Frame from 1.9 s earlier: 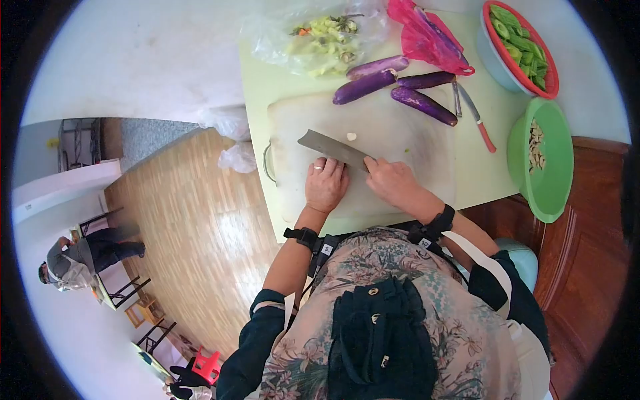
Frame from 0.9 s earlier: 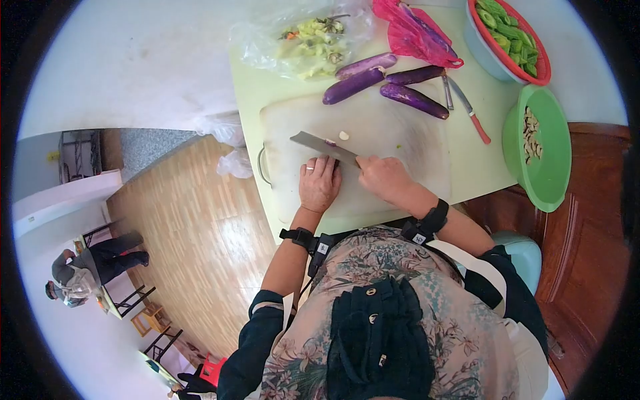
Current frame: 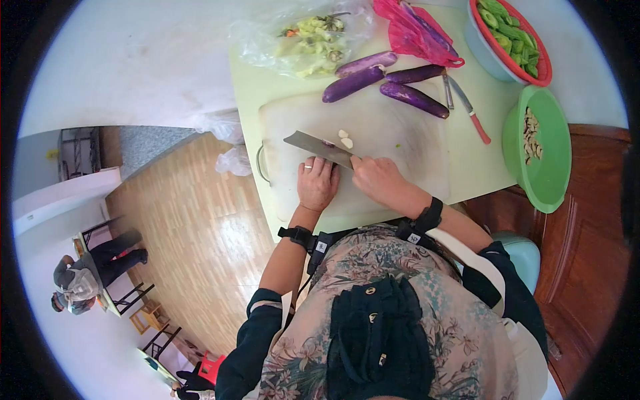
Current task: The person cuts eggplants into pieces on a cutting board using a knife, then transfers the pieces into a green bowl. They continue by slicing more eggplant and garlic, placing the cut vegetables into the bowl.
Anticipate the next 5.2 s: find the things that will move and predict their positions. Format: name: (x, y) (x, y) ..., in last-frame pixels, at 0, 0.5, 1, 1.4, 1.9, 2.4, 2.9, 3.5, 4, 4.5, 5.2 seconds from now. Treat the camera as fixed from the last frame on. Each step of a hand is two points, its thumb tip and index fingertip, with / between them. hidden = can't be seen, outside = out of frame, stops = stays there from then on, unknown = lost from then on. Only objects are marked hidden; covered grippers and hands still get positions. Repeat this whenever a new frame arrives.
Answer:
steel cleaver knife: (321, 148) (352, 169) (320, 150) (346, 166) (333, 161) (335, 153) (337, 165) (336, 161) (332, 163) (335, 149) (318, 157)
purple eggplant piece: (330, 150) (332, 151) (330, 153) (330, 164) (331, 154) (330, 162) (331, 156) (330, 166) stops
right hand: (361, 174)/(362, 168) (391, 194)/(391, 184) (358, 176)/(361, 170) (385, 190)/(386, 185) (372, 187)/(372, 175) (371, 180)/(373, 172) (375, 191)/(372, 178) (376, 187)/(373, 177) (371, 189)/(370, 181) (369, 179)/(371, 175) (357, 184)/(357, 178)

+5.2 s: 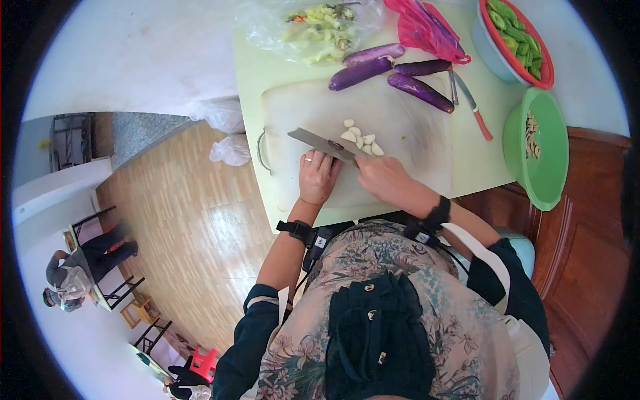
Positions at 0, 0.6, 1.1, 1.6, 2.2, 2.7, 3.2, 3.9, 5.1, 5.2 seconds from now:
steel cleaver knife: (324, 145) (354, 161) (355, 163) (317, 140) (353, 166) (308, 140) (352, 167) (312, 139) (338, 133) (350, 128)
pile of eggplant slices: (361, 138) (361, 138) (361, 138) (361, 138) (361, 138) (361, 138) (361, 138) (361, 138) (361, 136) (374, 129)
right hand: (364, 174)/(363, 167) (391, 188)/(391, 179) (395, 189)/(399, 184) (356, 165)/(357, 159) (393, 191)/(397, 185) (347, 165)/(350, 160) (391, 190)/(393, 187) (348, 165)/(352, 162) (371, 163)/(372, 159) (383, 160)/(386, 157)

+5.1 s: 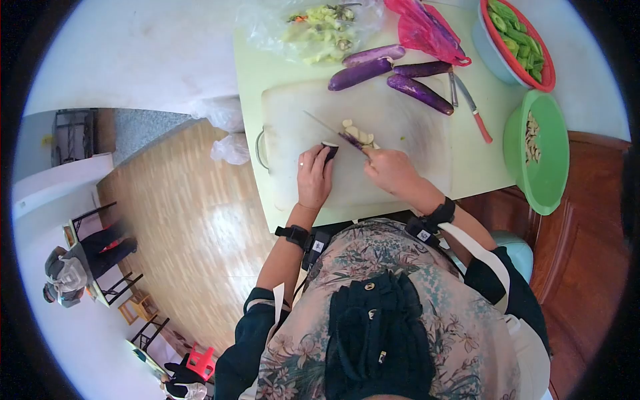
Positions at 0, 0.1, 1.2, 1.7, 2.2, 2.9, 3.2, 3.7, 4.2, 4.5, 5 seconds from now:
steel cleaver knife: (336, 133) (348, 128) (312, 134) (348, 152) (351, 155) (332, 131) (347, 155) (346, 156) (316, 137) (336, 145) (347, 158)
pile of eggplant slices: (358, 135) (370, 129) (363, 131) stops
right hand: (368, 163)/(369, 159) (380, 160)/(383, 157) (352, 158)/(355, 152) (385, 174)/(383, 165) (391, 178)/(388, 167) (367, 157)/(363, 147) (386, 178)/(386, 170) (386, 179)/(385, 170) (354, 161)/(356, 155) (374, 170)/(374, 162) (387, 182)/(385, 172)

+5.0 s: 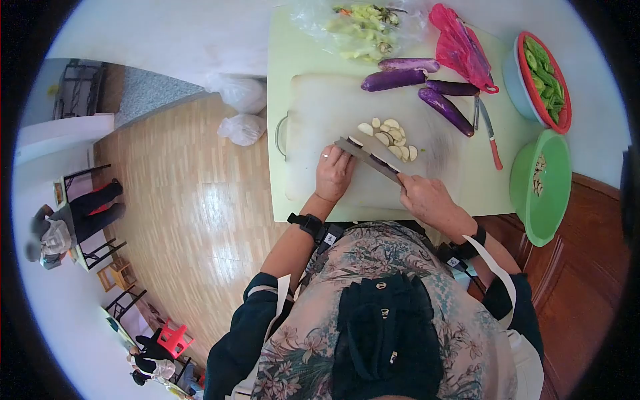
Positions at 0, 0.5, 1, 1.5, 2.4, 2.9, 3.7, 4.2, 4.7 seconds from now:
steel cleaver knife: (370, 160) (338, 134) (364, 160) (363, 159) (362, 159) (365, 161) (351, 136) (366, 164) (331, 145)
right hand: (405, 191)/(405, 180) (375, 166)/(376, 160) (400, 190)/(401, 181) (399, 189)/(398, 176) (397, 190)/(396, 179) (399, 192)/(397, 180) (382, 169)/(379, 158) (402, 194)/(403, 184) (369, 174)/(373, 165)

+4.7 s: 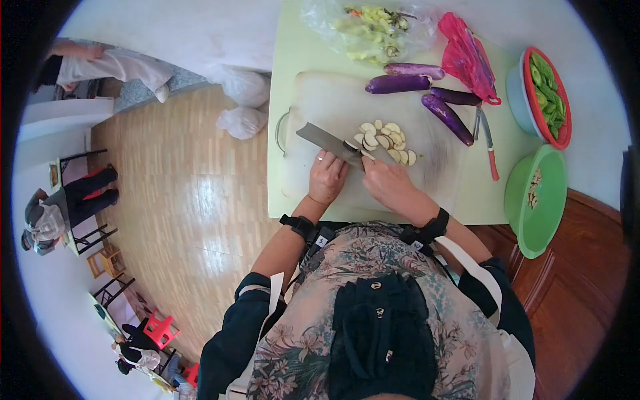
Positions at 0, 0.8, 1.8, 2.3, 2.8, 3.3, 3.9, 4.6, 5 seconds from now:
steel cleaver knife: (331, 144) (365, 169) (353, 151) (358, 166) (338, 136) (358, 169) (340, 136) (355, 167) (342, 140)
right hand: (367, 176)/(371, 167) (400, 200)/(403, 194) (389, 184)/(390, 177) (392, 195)/(394, 190) (369, 169)/(370, 163) (393, 200)/(395, 192) (369, 172)/(370, 165) (392, 197)/(393, 189) (370, 175)/(368, 164)

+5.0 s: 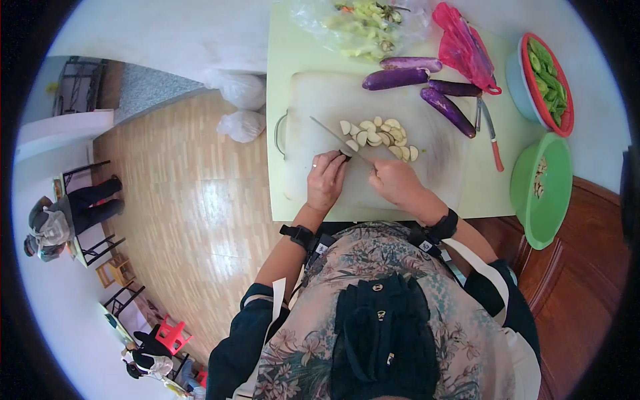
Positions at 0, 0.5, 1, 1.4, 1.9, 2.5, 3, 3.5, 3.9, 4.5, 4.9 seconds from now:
steel cleaver knife: (341, 140) (358, 169) (330, 148) (344, 150) (355, 168) (340, 141) (355, 171) (326, 146) (349, 169) (329, 149) (348, 166)
right hand: (372, 173)/(369, 163) (396, 198)/(398, 190) (370, 179)/(371, 173) (381, 180)/(381, 174) (392, 197)/(395, 192) (373, 177)/(376, 172) (391, 201)/(395, 194) (363, 180)/(365, 172) (386, 201)/(388, 193) (365, 182)/(366, 174) (383, 197)/(384, 193)

